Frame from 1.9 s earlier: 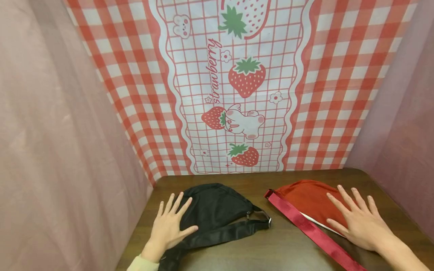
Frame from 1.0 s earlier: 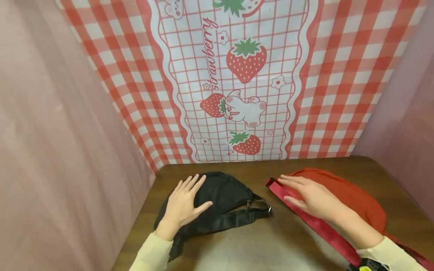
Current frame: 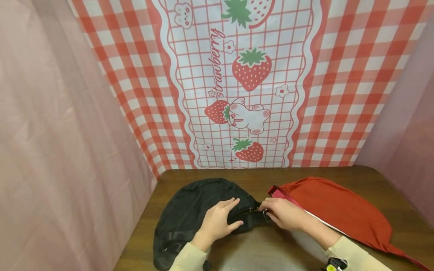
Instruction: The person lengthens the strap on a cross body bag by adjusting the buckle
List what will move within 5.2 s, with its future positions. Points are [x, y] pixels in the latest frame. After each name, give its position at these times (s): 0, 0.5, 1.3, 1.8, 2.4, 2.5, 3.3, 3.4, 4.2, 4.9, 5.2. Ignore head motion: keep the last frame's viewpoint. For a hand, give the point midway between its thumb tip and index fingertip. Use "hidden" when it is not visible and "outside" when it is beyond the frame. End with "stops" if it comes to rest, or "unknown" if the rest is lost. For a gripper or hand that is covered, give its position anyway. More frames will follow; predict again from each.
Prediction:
left hand: [245, 208] [261, 202] [259, 199] [262, 201] [257, 195] [258, 195] [257, 192] [257, 191] [249, 185] stops
right hand: [266, 212] [261, 200] [259, 199] [260, 202] [259, 195] [258, 196] [260, 185] [258, 184] [251, 192] stops

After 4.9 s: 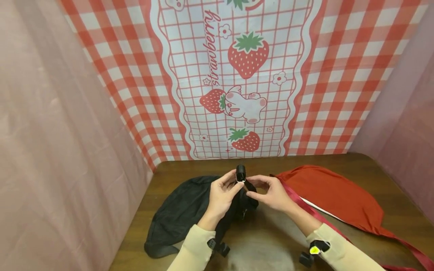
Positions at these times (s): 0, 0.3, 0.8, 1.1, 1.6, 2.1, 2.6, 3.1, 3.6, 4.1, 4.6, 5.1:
left hand: [245, 175] [246, 175] [240, 171] [242, 173] [248, 180] [251, 183] [252, 181] [252, 180] [246, 175] stops
right hand: [250, 185] [250, 183] [252, 187] [255, 187] [249, 181] [250, 183] [251, 175] [251, 168] [250, 180] [249, 187] [250, 191] [253, 192]

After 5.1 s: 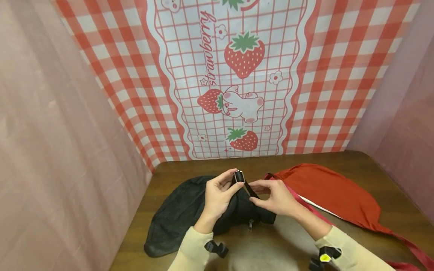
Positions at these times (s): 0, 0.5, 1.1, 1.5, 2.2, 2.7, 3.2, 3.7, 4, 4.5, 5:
left hand: [244, 175] [246, 178] [249, 180] [248, 179] [243, 175] [237, 172] [235, 170] [234, 169] [235, 171] [239, 176] [241, 179]
right hand: [251, 191] [247, 180] [250, 180] [247, 176] [246, 165] [242, 186] [242, 187] [242, 189] [243, 178] stops

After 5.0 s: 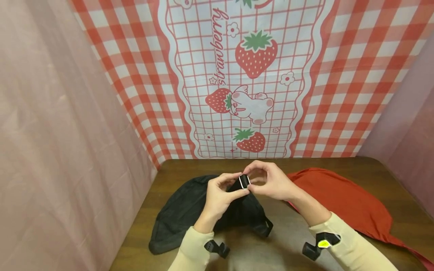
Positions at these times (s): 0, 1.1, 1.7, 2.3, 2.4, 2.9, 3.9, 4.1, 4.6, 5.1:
left hand: [248, 181] [247, 185] [248, 181] [248, 180] [248, 179] [243, 176] [238, 173] [239, 174] [241, 176] [245, 179]
right hand: [248, 181] [249, 178] [246, 177] [247, 171] [249, 167] [249, 165] [240, 192] [240, 187] [246, 184] [245, 181]

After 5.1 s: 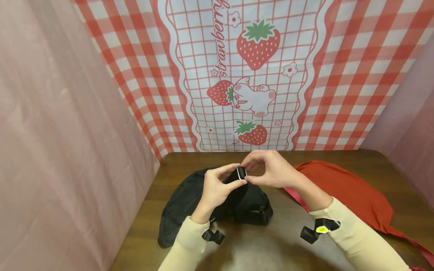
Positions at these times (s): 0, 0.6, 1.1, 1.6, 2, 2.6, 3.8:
left hand: [247, 172] [246, 172] [246, 170] [244, 169] [243, 168] [235, 164] [239, 163]
right hand: [247, 173] [249, 167] [245, 161] [243, 157] [244, 153] [238, 177] [243, 180]

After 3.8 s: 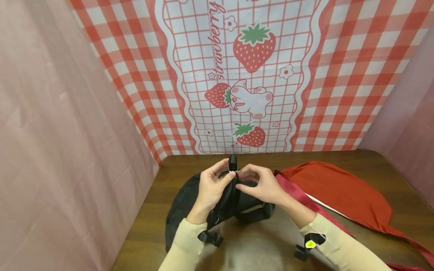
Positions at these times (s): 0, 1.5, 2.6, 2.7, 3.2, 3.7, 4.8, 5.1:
right hand: [241, 182] [238, 170] [235, 154] [237, 151] [237, 152] [237, 177] stops

